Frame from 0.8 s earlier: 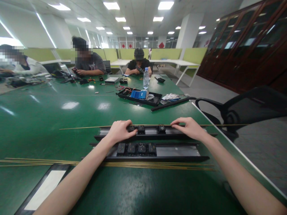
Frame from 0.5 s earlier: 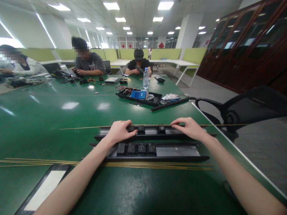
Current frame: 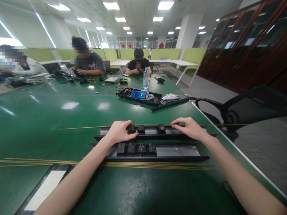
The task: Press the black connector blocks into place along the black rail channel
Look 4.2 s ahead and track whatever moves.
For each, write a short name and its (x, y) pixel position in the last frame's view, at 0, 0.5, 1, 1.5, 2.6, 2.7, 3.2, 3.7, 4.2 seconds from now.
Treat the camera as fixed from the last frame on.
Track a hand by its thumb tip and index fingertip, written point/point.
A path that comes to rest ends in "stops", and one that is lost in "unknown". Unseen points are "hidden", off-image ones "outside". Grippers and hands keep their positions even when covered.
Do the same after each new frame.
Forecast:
right hand: (173, 125)/(171, 126) (174, 125)/(171, 126) (174, 125)/(171, 126) (175, 125)/(173, 125) (186, 125)/(184, 123) (187, 125)/(185, 123) (196, 126)/(193, 124) (195, 118)/(192, 119) (175, 123)/(171, 122)

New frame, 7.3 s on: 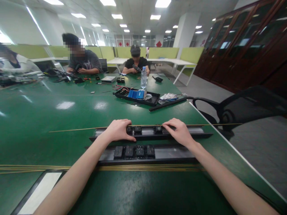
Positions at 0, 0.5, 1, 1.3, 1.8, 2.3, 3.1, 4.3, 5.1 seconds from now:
right hand: (165, 125)/(163, 127) (166, 125)/(165, 125) (166, 125)/(165, 125) (167, 125)/(165, 124) (171, 125)/(169, 127) (176, 126)/(175, 126) (185, 126)/(184, 126) (203, 125)/(203, 125) (195, 114)/(190, 106)

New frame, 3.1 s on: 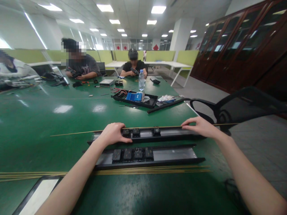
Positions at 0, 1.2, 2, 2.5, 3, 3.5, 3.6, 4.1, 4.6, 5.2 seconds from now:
right hand: (183, 127)/(181, 127) (200, 126)/(200, 125) (192, 115)/(186, 108) (164, 127)/(160, 126) stops

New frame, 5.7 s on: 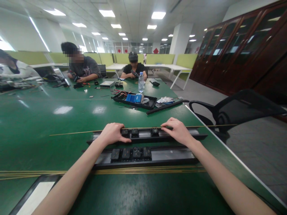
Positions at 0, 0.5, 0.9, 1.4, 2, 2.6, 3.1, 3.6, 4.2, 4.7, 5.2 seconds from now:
right hand: (162, 128)/(161, 128) (166, 128)/(165, 128) (171, 127)/(171, 128) (180, 127)/(180, 128) (194, 129)/(192, 128) (205, 125)/(200, 125) (196, 121)/(195, 120) (172, 128)/(169, 126) (164, 128)/(159, 127) (162, 129)/(156, 128) (162, 129)/(156, 128)

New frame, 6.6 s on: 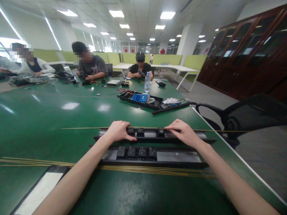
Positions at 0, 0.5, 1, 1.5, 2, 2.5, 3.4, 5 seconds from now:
right hand: (170, 129)/(165, 129) (172, 129)/(167, 129) (174, 129)/(167, 129) (175, 129)/(173, 130) (179, 129)/(178, 130) (189, 129)/(188, 130) (200, 130)/(198, 130) unknown

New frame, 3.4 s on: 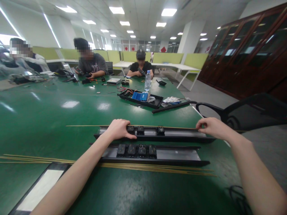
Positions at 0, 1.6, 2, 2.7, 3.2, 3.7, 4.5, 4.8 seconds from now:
long thin brass rod: (157, 127) (158, 127) (157, 126) (155, 126) (155, 126) (151, 126) stops

